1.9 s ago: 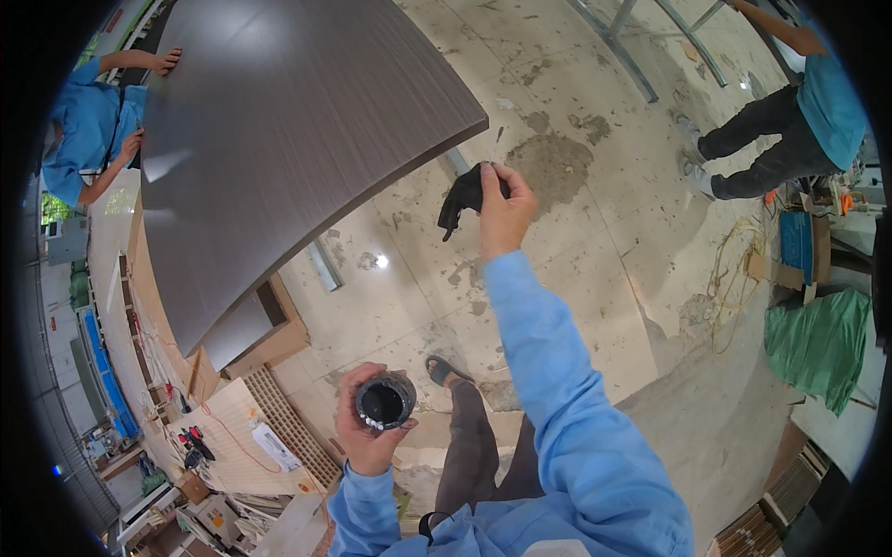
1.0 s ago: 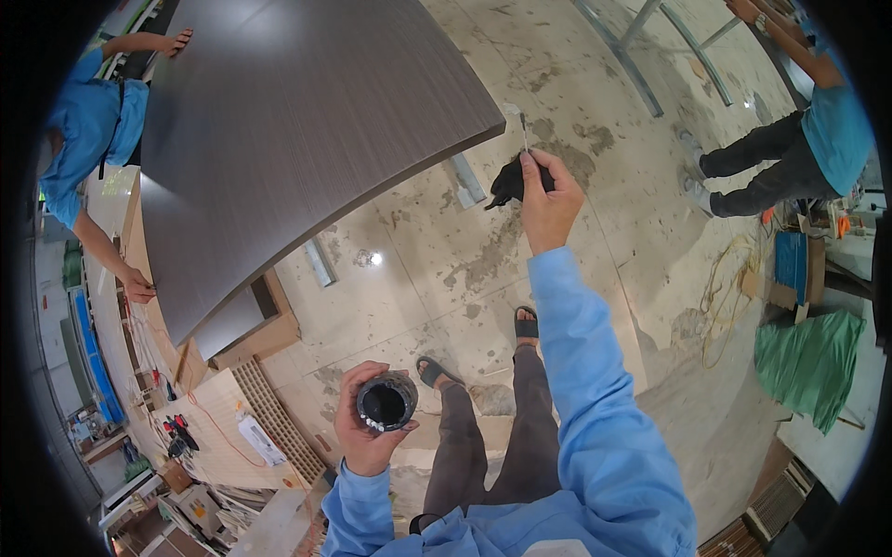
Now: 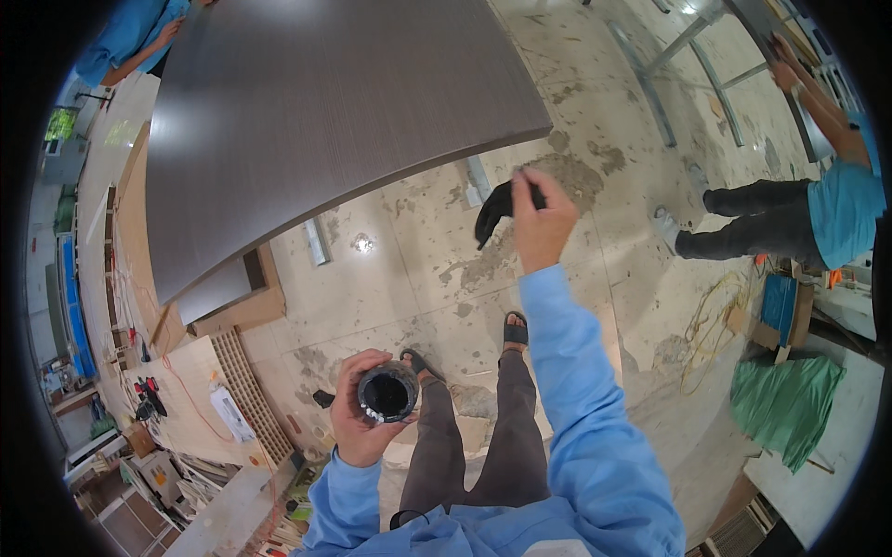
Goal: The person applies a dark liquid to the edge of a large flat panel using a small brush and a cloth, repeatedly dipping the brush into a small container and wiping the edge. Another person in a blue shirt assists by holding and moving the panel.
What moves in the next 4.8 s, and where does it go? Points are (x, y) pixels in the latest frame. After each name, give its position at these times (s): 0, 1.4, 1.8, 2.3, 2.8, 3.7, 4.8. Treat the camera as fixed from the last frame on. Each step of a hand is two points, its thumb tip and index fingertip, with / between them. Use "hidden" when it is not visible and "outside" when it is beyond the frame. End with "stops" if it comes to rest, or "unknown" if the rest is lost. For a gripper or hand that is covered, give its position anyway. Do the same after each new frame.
small jar of dark liquid: (387, 393) (378, 394) (379, 395) (369, 396) (360, 397) (358, 401) (375, 401)
small thin brush: (516, 162) (503, 156) (540, 150) (501, 158) (439, 179) (466, 169) (368, 213)
black cloth: (496, 209) (490, 200) (523, 197) (454, 207) (449, 214) (449, 218) (399, 230)
left hand: (422, 417)/(378, 358) (412, 413)/(372, 361) (413, 416)/(373, 363) (403, 417)/(363, 367) (394, 420)/(354, 369) (389, 422)/(350, 372) (400, 424)/(366, 372)
right hand: (509, 179)/(514, 173) (518, 170)/(522, 166) (538, 166)/(542, 163) (486, 183)/(488, 178) (458, 189)/(462, 181) (469, 185)/(471, 179) (400, 205)/(397, 211)

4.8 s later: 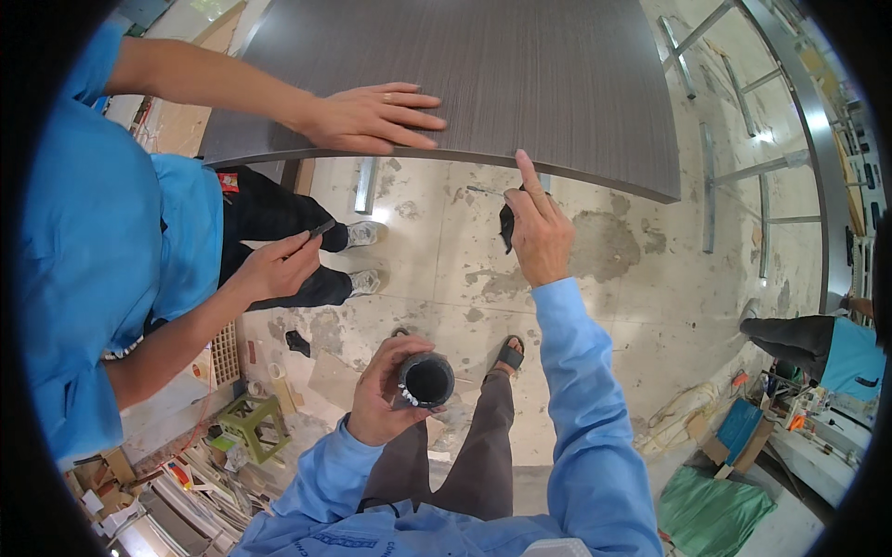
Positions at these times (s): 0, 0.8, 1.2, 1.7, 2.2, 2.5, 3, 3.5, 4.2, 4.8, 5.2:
small jar of dark liquid: (425, 380) (444, 375) (537, 400) (527, 433) (448, 485) (407, 493) (438, 437) (443, 405) (423, 392) (404, 388) (396, 390)
small thin brush: (486, 192) (581, 339) (616, 377) (638, 368) (669, 354) (656, 307) (622, 218) (616, 206) (574, 199) (550, 198) (562, 205)
black cloth: (509, 223) (555, 363) (580, 399) (614, 385) (621, 377) (595, 380) (592, 263) (569, 240) (558, 243) (536, 237) (530, 240)
left hand: (444, 412)/(426, 347) (465, 408)/(450, 341) (541, 434)/(540, 366) (531, 468)/(527, 399) (461, 512)/(437, 458) (426, 522)/(407, 468) (462, 477)/(440, 395) (463, 436)/(449, 369) (444, 430)/(433, 357) (423, 423)/(414, 354) (414, 425)/(404, 355)
right hand: (520, 201)/(517, 205) (578, 350)/(578, 345) (606, 384)/(603, 383) (645, 370)/(643, 369) (659, 363)/(661, 355) (634, 360)/(641, 353) (616, 243)/(620, 240) (601, 226)/(606, 222) (588, 223)/(591, 219) (563, 220)/(567, 215) (564, 219)/(566, 213)

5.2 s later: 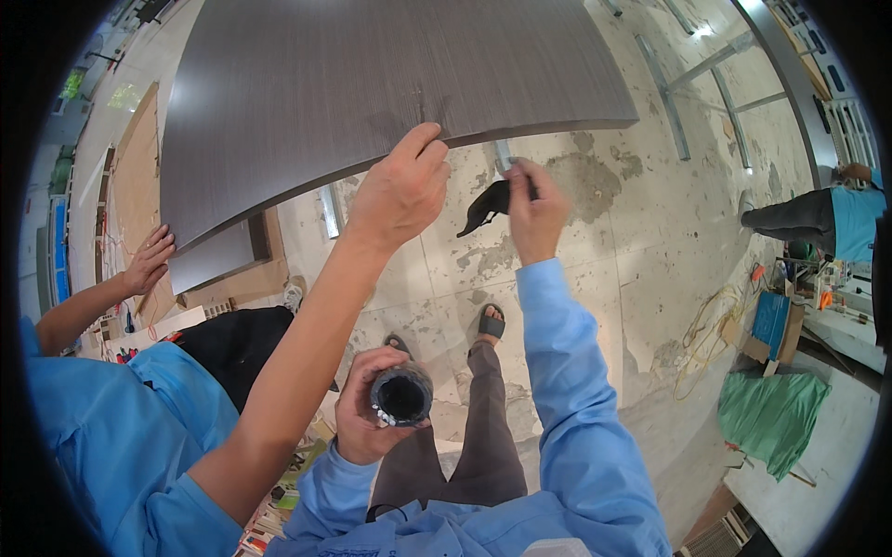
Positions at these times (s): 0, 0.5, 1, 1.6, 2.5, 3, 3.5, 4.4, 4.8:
small jar of dark liquid: (401, 397) (402, 401) (411, 396) (412, 391) (362, 395) (350, 396) (346, 391) (373, 380) (376, 375)
small thin brush: (507, 159) (542, 150) (592, 148) (616, 141) (466, 159) (496, 154) (540, 162) (576, 78) (590, 44)
black cloth: (488, 205) (530, 189) (560, 192) (595, 183) (451, 214) (430, 218) (501, 194) (548, 180) (585, 102)
left hand: (430, 426)/(398, 360) (434, 431)/(401, 365) (445, 431)/(407, 358) (441, 421)/(409, 358) (393, 419)/(356, 362) (380, 419)/(344, 365) (379, 415)/(341, 360) (412, 408)/(371, 340) (421, 404)/(369, 330)
right hand: (514, 171)/(514, 165) (559, 161)/(558, 156) (588, 161)/(588, 156) (621, 164)/(618, 161) (480, 183)/(482, 178) (482, 183)/(485, 174) (525, 174)/(527, 170) (548, 152)/(542, 144) (614, 65)/(608, 56)

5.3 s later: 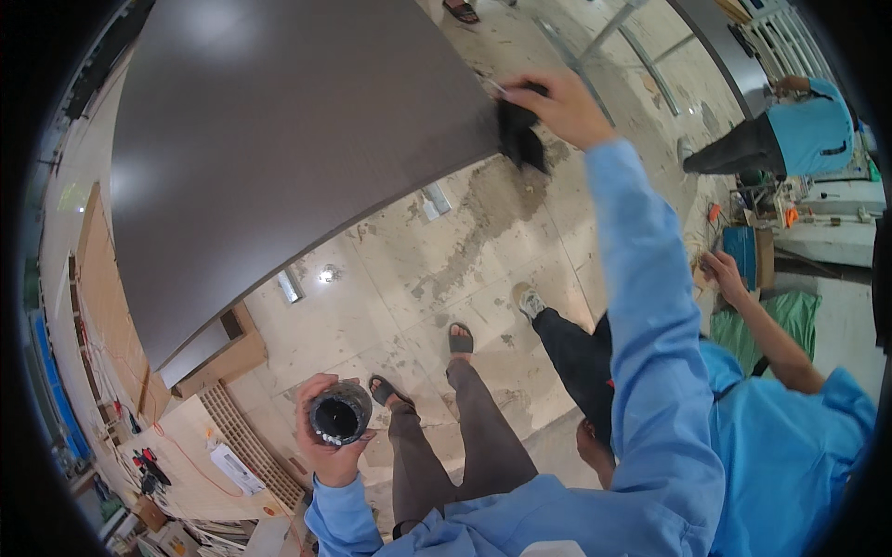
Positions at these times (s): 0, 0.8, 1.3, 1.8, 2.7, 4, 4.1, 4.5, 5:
small jar of dark liquid: (339, 414) (322, 443) (295, 472) (263, 497) (201, 499) (192, 500) (193, 500) (191, 501) (191, 486)
small thin brush: (491, 82) (449, 373) (449, 409) (461, 369) (362, 441) (327, 484) (327, 484) (330, 477) (329, 463)
black cloth: (519, 134) (433, 420) outside outside outside stops
left hand: (381, 431)/(326, 381) (356, 457)/(309, 414) (322, 489)/(281, 451) (292, 511)/(247, 474) (231, 512)/(184, 483) (214, 512)/(174, 483) (214, 512)/(175, 484) (214, 514)/(173, 484) (212, 499)/(174, 470)
right hand: (514, 104)/(509, 98) (454, 386)/(453, 379) (444, 427)/(442, 421) (460, 400)/(459, 383) (376, 459)/(375, 448) (342, 500)/(346, 491) (342, 500)/(346, 493) (340, 494)/(342, 487) (340, 483)/(341, 471)

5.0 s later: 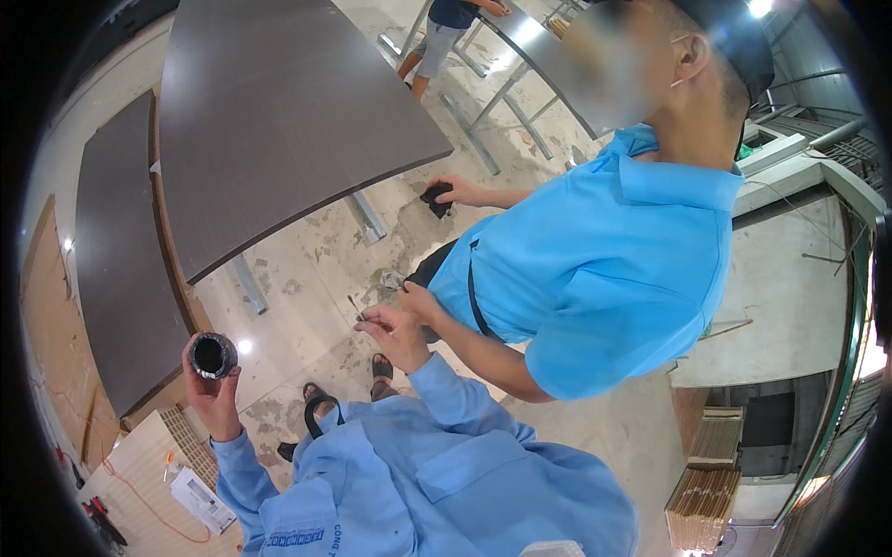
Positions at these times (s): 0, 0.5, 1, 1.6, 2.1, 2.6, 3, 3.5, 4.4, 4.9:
small jar of dark liquid: (213, 355) (213, 355) (202, 361) (198, 325) (204, 263) (227, 234) (222, 247) (222, 259) (195, 260) (213, 271)
small thin brush: (355, 308) (354, 300) (338, 304) (361, 256) (412, 164) (453, 131) (419, 166) (406, 154) (362, 186) (241, 264)
black cloth: (438, 198) (438, 198) (438, 198) (438, 198) (438, 198) (438, 198) (444, 161) (479, 150) (385, 198) (197, 272)
left hand: (233, 368)/(198, 339) (235, 367)/(200, 336) (226, 376)/(191, 344) (221, 339)/(186, 306) (228, 274)/(195, 244) (252, 245)/(218, 218) (243, 264)/(213, 229) (246, 268)/(215, 241) (210, 278)/(190, 240) (228, 297)/(207, 250)
right hand: (363, 326)/(362, 318) (363, 319)/(362, 312) (347, 322)/(347, 315) (363, 271)/(364, 264) (412, 177)/(412, 174) (452, 144)/(457, 141) (431, 172)/(429, 169) (415, 164)/(416, 163) (374, 200)/(375, 196) (272, 266)/(268, 254)

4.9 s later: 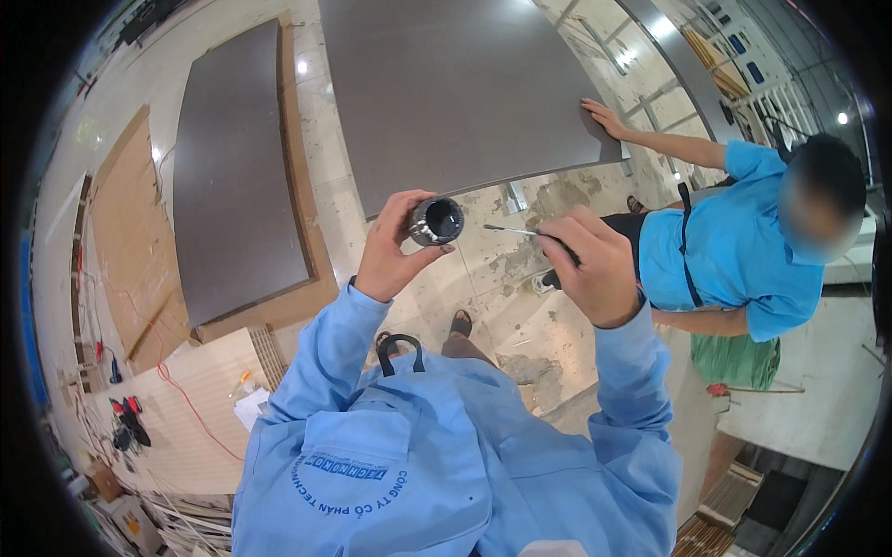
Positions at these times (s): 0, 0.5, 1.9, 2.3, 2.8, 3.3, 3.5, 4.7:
small jar of dark liquid: (438, 221) (442, 245) (438, 250) (425, 252) (423, 239) (439, 235) (435, 237) (471, 231)
small thin brush: (510, 231) (455, 241) (482, 251) (460, 259) (466, 237) (492, 236) (475, 238) (552, 255)
black cloth: (563, 251) (536, 218) (588, 264) (562, 264) (576, 258) (525, 263) (524, 276) (576, 284)
left hand: (449, 251)/(435, 199) (448, 273)/(441, 220) (453, 280)/(435, 228) (441, 280)/(421, 229) (437, 267)/(419, 217) (454, 265)/(438, 214) (453, 267)/(434, 215) (491, 257)/(467, 210)
right hand: (547, 244)/(550, 233) (483, 241)/(477, 236) (515, 255)/(515, 250) (495, 265)/(493, 260) (494, 254)/(493, 249) (512, 241)/(515, 234) (509, 243)/(514, 238) (557, 270)/(558, 266)

